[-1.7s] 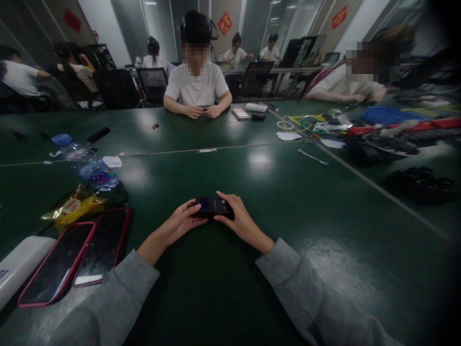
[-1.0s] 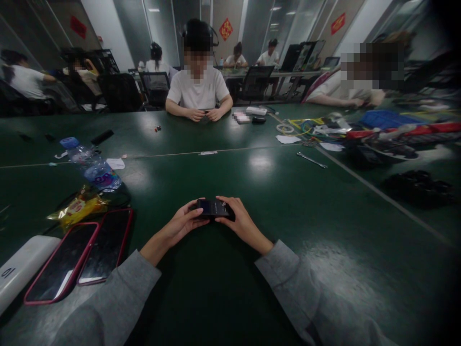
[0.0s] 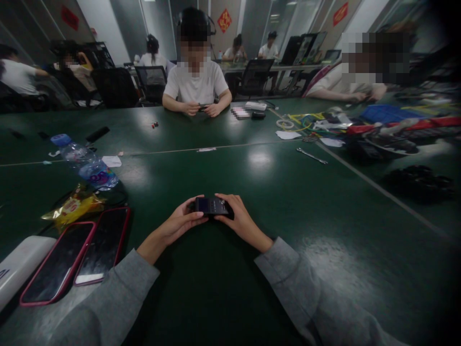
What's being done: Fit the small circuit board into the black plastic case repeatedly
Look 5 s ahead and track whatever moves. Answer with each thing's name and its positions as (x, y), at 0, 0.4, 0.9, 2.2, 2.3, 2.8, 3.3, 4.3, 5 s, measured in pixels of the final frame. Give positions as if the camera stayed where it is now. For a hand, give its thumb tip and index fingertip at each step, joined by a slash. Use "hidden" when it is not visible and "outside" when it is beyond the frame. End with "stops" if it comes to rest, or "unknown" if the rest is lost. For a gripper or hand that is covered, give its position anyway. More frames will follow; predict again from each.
black plastic case: (214, 207) (214, 206) (214, 206) (214, 206) (214, 206) (217, 204) (254, 180) (251, 185) (217, 201)
left hand: (202, 215)/(204, 196) (202, 215)/(204, 195) (203, 214)/(204, 195) (203, 213)/(203, 194) (202, 212)/(203, 195) (197, 203)/(203, 197) (202, 211)/(200, 196) (208, 218)/(204, 204) (205, 216)/(202, 200)
right hand: (217, 216)/(216, 195) (217, 216)/(216, 195) (217, 216)/(216, 195) (217, 216)/(217, 194) (217, 217)/(217, 193) (218, 213)/(221, 194) (252, 189)/(262, 177) (248, 191)/(257, 179) (220, 212)/(220, 190)

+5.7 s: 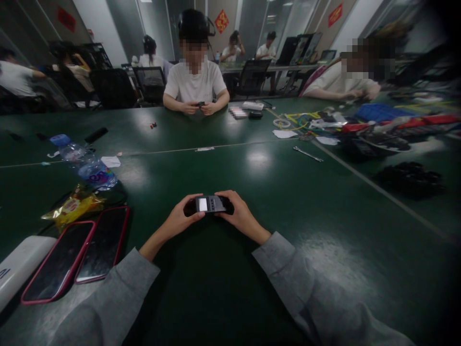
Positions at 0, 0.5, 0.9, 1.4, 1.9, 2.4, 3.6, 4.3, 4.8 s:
black plastic case: (214, 205) (215, 206) (214, 206) (215, 205) (213, 203) (214, 202) (241, 186) (235, 182) (217, 200)
right hand: (217, 213)/(216, 195) (218, 212)/(217, 196) (218, 213)/(217, 197) (218, 213)/(217, 197) (217, 212)/(216, 193) (216, 212)/(217, 192) (241, 191)/(247, 178) (237, 192)/(244, 176) (219, 209)/(221, 190)

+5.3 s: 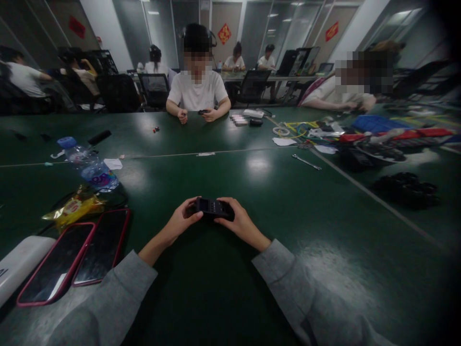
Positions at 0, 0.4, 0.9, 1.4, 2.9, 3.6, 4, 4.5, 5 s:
black plastic case: (215, 209) (215, 209) (215, 207) (213, 207) (212, 207) (236, 188) (236, 192) (234, 194) (223, 196)
left hand: (202, 212)/(201, 197) (201, 211)/(199, 195) (200, 213)/(198, 194) (203, 215)/(199, 195) (199, 210)/(199, 195) (194, 202)/(198, 196) (195, 204)/(198, 196) (195, 208)/(197, 196) (195, 208)/(197, 197)
right hand: (216, 219)/(218, 201) (216, 221)/(217, 201) (217, 217)/(217, 198) (219, 214)/(217, 197) (215, 215)/(213, 196) (240, 195)/(245, 182) (238, 198)/(242, 186) (236, 199)/(242, 186) (226, 206)/(229, 187)

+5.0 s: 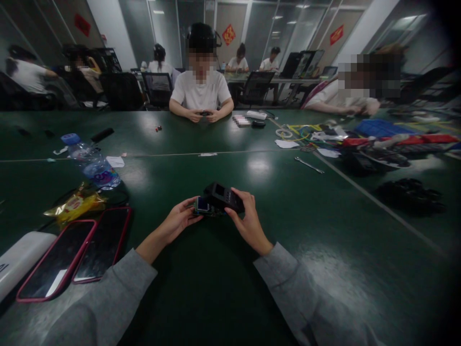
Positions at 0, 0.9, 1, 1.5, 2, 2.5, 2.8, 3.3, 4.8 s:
black plastic case: (225, 198) (217, 206) (216, 206) (213, 211) (212, 209) (210, 205) (209, 205) (210, 205) (224, 195)
left hand: (197, 209)/(199, 198) (191, 197)/(201, 198) (192, 197)/(201, 198) (199, 209)/(199, 195) (199, 205)/(199, 197) (193, 200)/(198, 197) stops
right hand: (228, 208)/(231, 189) (218, 215)/(220, 196) (217, 218)/(219, 198) (216, 220)/(215, 202) (215, 218)/(214, 199) (214, 214)/(213, 194) (214, 214)/(213, 194) (214, 214)/(214, 192) (227, 202)/(233, 188)

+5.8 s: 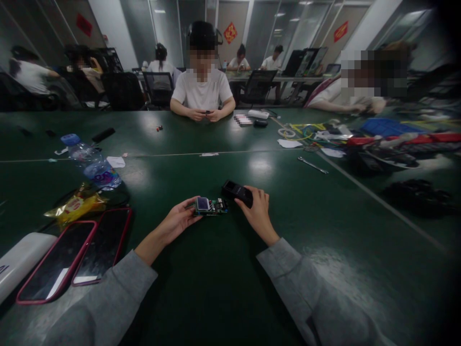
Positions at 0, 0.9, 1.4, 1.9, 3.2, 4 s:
black plastic case: (238, 193) (224, 198) (217, 206) (215, 210) stops
left hand: (196, 211)/(199, 197) (197, 210)/(199, 198) (197, 209)/(199, 199) (193, 202)/(199, 196) (199, 205)/(198, 195) (199, 212)/(199, 194)
right hand: (238, 198)/(245, 188) (227, 207)/(232, 190) (219, 216)/(223, 197) (216, 220)/(218, 202) stops

